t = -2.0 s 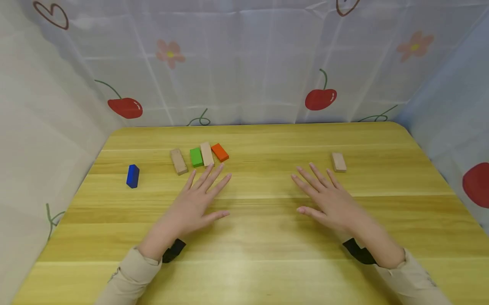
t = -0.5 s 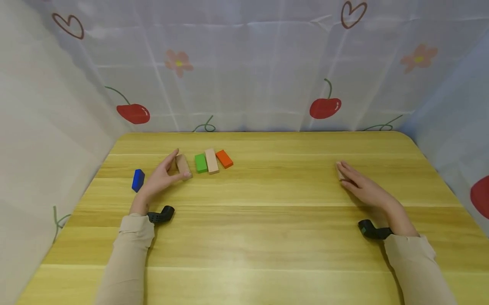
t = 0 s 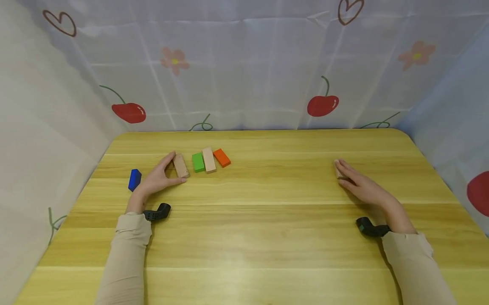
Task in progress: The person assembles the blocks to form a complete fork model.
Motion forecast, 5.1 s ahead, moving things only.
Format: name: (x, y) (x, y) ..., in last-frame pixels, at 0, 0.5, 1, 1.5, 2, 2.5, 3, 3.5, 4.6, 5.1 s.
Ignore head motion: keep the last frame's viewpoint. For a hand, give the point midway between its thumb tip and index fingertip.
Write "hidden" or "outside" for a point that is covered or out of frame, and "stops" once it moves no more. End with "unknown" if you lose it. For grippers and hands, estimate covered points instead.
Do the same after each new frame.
long plain wooden block: (181, 165) (180, 165) (184, 163) (219, 175) (255, 182) (271, 189) (266, 191) stops
left hand: (182, 165) (181, 164) (185, 162) (220, 174) (258, 180) (273, 187) (269, 190) (268, 192) (267, 193) (252, 174)

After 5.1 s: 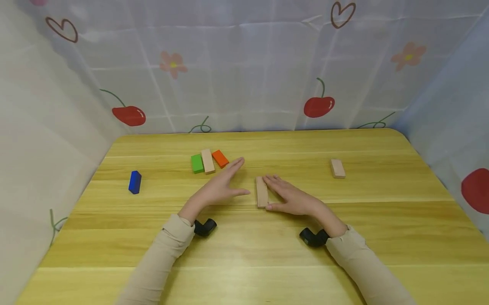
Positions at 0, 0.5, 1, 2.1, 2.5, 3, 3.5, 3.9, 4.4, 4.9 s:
long plain wooden block: (208, 162) (208, 162) (208, 161) (208, 161) (208, 159) (206, 152) (216, 162) (226, 168) (236, 169) (251, 161)
left hand: (249, 175) (221, 157) (213, 156) (212, 160) (212, 159) (210, 151) (217, 160) (226, 163) (239, 165) (253, 158)

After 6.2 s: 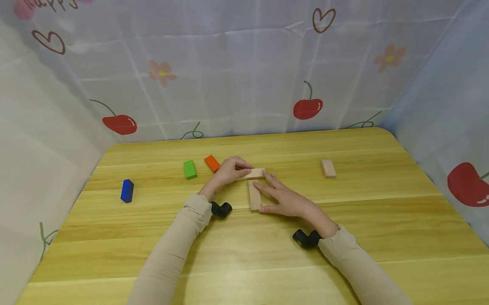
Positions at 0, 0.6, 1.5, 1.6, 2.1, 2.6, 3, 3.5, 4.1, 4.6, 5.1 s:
blue block: (127, 191) (127, 191) (127, 191) (127, 191) (127, 191) (127, 191) (125, 191) (118, 193) (129, 185) (153, 172) (195, 160)
left hand: (254, 170) (256, 172) (243, 170) (236, 169) (172, 162) (128, 172) (126, 181) (118, 187) (129, 182) (151, 168) (193, 154)

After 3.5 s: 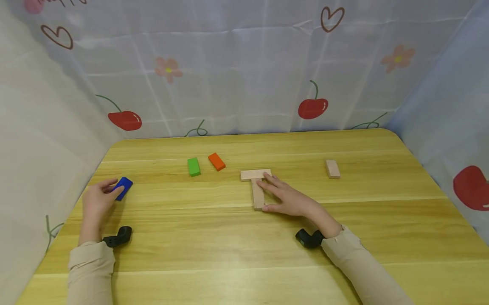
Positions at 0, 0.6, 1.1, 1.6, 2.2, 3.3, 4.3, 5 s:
blue block: (123, 189) (134, 181) (159, 169) (200, 157) (233, 166) (248, 214) (253, 224) (256, 223)
left hand: (122, 183) (134, 178) (156, 164) (198, 151) (233, 160) (250, 207) (254, 217) (255, 223)

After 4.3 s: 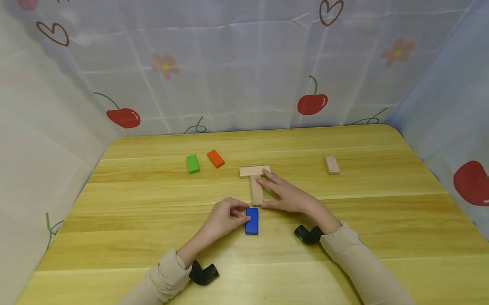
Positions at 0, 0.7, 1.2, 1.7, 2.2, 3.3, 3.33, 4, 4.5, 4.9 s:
left hand: (252, 214) (254, 220) (257, 218) (258, 218) (258, 192) (263, 190) stops

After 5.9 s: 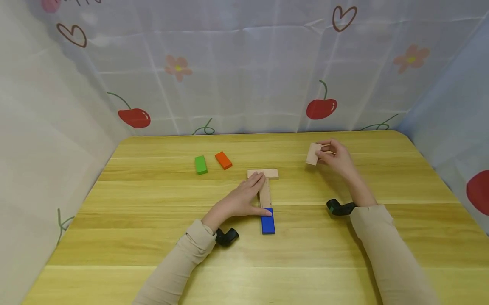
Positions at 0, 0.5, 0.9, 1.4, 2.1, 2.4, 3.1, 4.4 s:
short plain wooden block: (313, 154) (285, 158) (281, 159) stops
right hand: (318, 148) (290, 151) (286, 152) (283, 157) (275, 181) (269, 200) (268, 201) unknown

